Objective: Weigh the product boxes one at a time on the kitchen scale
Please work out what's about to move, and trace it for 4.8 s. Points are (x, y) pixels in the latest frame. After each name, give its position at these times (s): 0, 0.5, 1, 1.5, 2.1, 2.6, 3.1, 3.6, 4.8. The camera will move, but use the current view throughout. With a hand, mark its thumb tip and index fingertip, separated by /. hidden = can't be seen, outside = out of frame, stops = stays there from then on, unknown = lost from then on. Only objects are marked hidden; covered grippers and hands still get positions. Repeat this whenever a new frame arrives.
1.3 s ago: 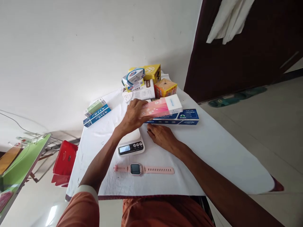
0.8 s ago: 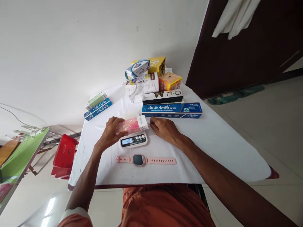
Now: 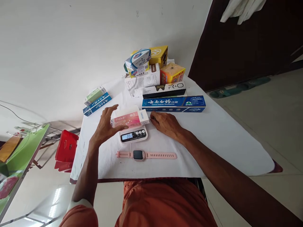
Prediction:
pink and white box: (130, 120) (105, 102) (94, 100) stops
long blue toothpaste box: (174, 103) (174, 103) (174, 103) (174, 103) (178, 104) (135, 111) (126, 120) (123, 122) (98, 104)
left hand: (129, 127)/(120, 106) (105, 111)/(99, 103) (97, 104)/(92, 98) (152, 106)/(153, 96) (165, 110)/(170, 99) (127, 120)/(124, 108) (122, 130)/(118, 115) (115, 123)/(107, 109) (98, 109)/(99, 103)

